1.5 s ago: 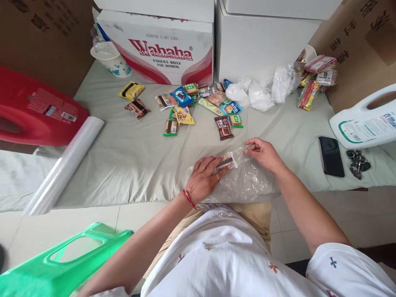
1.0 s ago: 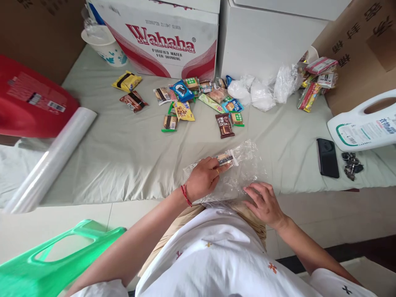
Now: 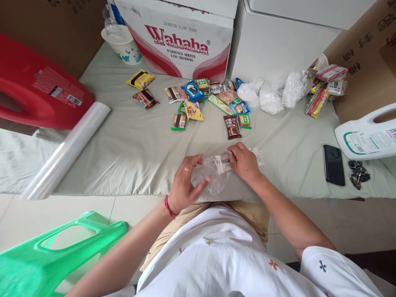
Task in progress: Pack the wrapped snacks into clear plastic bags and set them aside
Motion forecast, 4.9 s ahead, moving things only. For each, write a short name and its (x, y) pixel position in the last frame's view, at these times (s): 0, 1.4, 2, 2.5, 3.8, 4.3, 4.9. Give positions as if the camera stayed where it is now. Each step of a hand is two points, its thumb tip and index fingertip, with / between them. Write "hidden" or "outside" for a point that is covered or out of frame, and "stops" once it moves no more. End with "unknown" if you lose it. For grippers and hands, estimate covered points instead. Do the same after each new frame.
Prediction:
small biscuit packet with a dark stripe: (223, 162) hidden (231, 163) (233, 163) (218, 163) (213, 165) (210, 172)
clear plastic wrapping sheet: (222, 171) (229, 163) (236, 163) (238, 162) (217, 165) (211, 166) (207, 172)
left hand: (211, 177)/(205, 156) (231, 167)/(235, 157) (225, 169)/(223, 156) (224, 168)/(226, 154) (216, 177)/(228, 170) (204, 181)/(213, 166) (195, 173)/(194, 173)
right hand: (230, 152)/(227, 152) (231, 153)/(228, 154) (253, 143)/(251, 144) (264, 148)/(264, 149) (220, 162)/(217, 162) (218, 161)/(214, 160) (207, 180)/(205, 163)

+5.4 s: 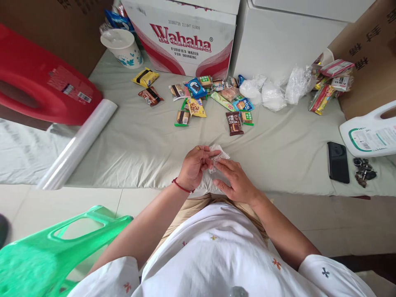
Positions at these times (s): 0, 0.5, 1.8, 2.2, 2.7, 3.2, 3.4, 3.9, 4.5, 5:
small biscuit packet with a dark stripe: (215, 160) (223, 157) (225, 155) (230, 153) (227, 152) (277, 148) (337, 83) (325, 85) stops
clear plastic wrapping sheet: (215, 163) (223, 159) (225, 154) (230, 152) (227, 151) (277, 148) (337, 83) (325, 85) stops
bunch of crumpled plastic bags: (277, 91) (277, 91) (277, 91) (277, 91) (277, 91) (277, 91) (277, 91) (269, 87) (246, 85) (248, 77)
white paper cup with blue print: (122, 49) (122, 49) (122, 49) (122, 49) (122, 49) (122, 49) (122, 49) (122, 49) (122, 49) (98, 43)
small crumpled plastic wad: (116, 40) (116, 40) (116, 40) (116, 40) (116, 40) (116, 40) (116, 40) (116, 40) (116, 40) (94, 38)
left hand: (212, 153)/(208, 151) (218, 164)/(221, 139) (224, 154)/(223, 149) (228, 156)/(222, 155) (230, 152)/(227, 149) (206, 175)/(205, 177) (172, 187)/(174, 189) (170, 194)/(172, 198) (137, 143)/(145, 144) (118, 59)/(116, 72)
right hand: (214, 182)/(210, 165) (226, 168)/(216, 159) (231, 150)/(222, 151) (231, 156)/(228, 147) (232, 155)/(228, 148) (281, 141)/(280, 142) (349, 83)/(343, 91) (279, 92)/(280, 93) (266, 105)/(275, 96) (274, 117)/(273, 116)

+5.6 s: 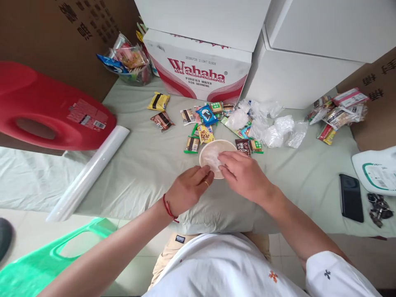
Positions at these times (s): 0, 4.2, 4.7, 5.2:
white paper cup with blue print: (217, 158) (325, 107) (333, 103) (344, 97)
left hand: (208, 180)/(214, 177) (203, 191)/(207, 189) (200, 192)/(206, 189) (146, 113)/(147, 112)
right hand: (225, 166)/(218, 159) (315, 106)/(321, 115) unknown

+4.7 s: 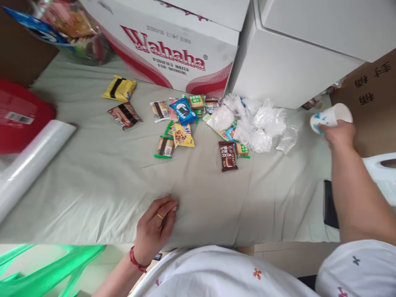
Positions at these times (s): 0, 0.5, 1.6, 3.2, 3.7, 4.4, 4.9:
white paper cup with blue print: (327, 105) (343, 98) stops
clear plastic bowl: (80, 40) (80, 40) (129, 101) hidden (337, 114) (333, 117) (333, 117)
bunch of assorted snack packets: (65, 23) (65, 23) (123, 86) (162, 100) stops
white paper cup with blue print: hidden hidden (74, 11) (74, 11) (74, 11) (74, 11) (93, 20)
left hand: (172, 208)/(179, 205) (94, 104)/(97, 103) (98, 121)/(85, 114) (175, 187)/(178, 188) (164, 202)/(170, 199) (87, 92)/(92, 95) (114, 39)/(112, 46)

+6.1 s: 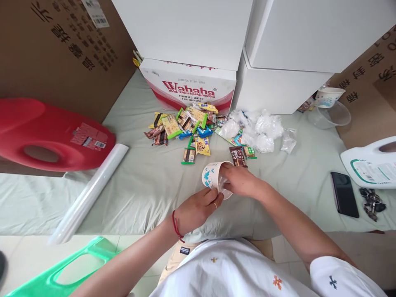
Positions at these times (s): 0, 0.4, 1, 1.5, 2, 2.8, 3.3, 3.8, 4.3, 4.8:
white paper cup with blue print: (217, 179) (220, 172) (227, 175) (284, 168) (334, 112) (339, 114) stops
crumpled plastic wad: (224, 181) (229, 173) (254, 112) stops
thin clear plastic bag: hidden hidden hidden hidden (249, 135) (249, 135) (250, 135) (238, 183) (247, 183) (237, 192)
left hand: (217, 202)/(228, 197) (208, 186)/(215, 181) (212, 193)/(219, 189) (245, 197)/(253, 185) (207, 206)/(210, 206) (205, 194)/(208, 195) (205, 194)/(209, 195) (225, 191)/(230, 190) (218, 187)/(219, 188) (221, 192)/(217, 193)
right hand: (225, 182)/(216, 169) (231, 177)/(228, 162) (271, 125)/(284, 103) (299, 182)/(294, 180) (333, 115)/(332, 112) (271, 147)/(268, 147) (252, 134)/(253, 132) (244, 183)/(246, 180) (255, 185)/(256, 183) (256, 185)/(255, 188)

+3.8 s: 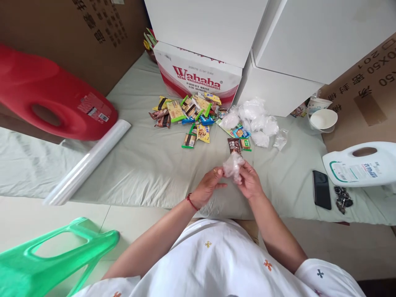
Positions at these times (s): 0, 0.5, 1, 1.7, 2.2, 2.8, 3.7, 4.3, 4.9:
thin clear plastic bag: (233, 166) (240, 168) (231, 175) (223, 181) (221, 183) (218, 188) (225, 180) (216, 180) (220, 181)
left hand: (221, 170)/(225, 173) (215, 167)/(215, 171) (218, 171)/(213, 174) (212, 167)/(207, 174) (209, 168)/(205, 178) (184, 175)/(179, 175) (212, 168)/(211, 175) (175, 169)/(168, 166) (200, 185)/(200, 170)
right hand: (238, 166)/(240, 166) (247, 169)/(248, 170) (248, 170)/(246, 174) (241, 188)/(243, 176) (241, 185)/(241, 185) (254, 174)/(255, 178) (255, 178)/(251, 177) (246, 181)/(248, 176) (255, 188)/(256, 186)

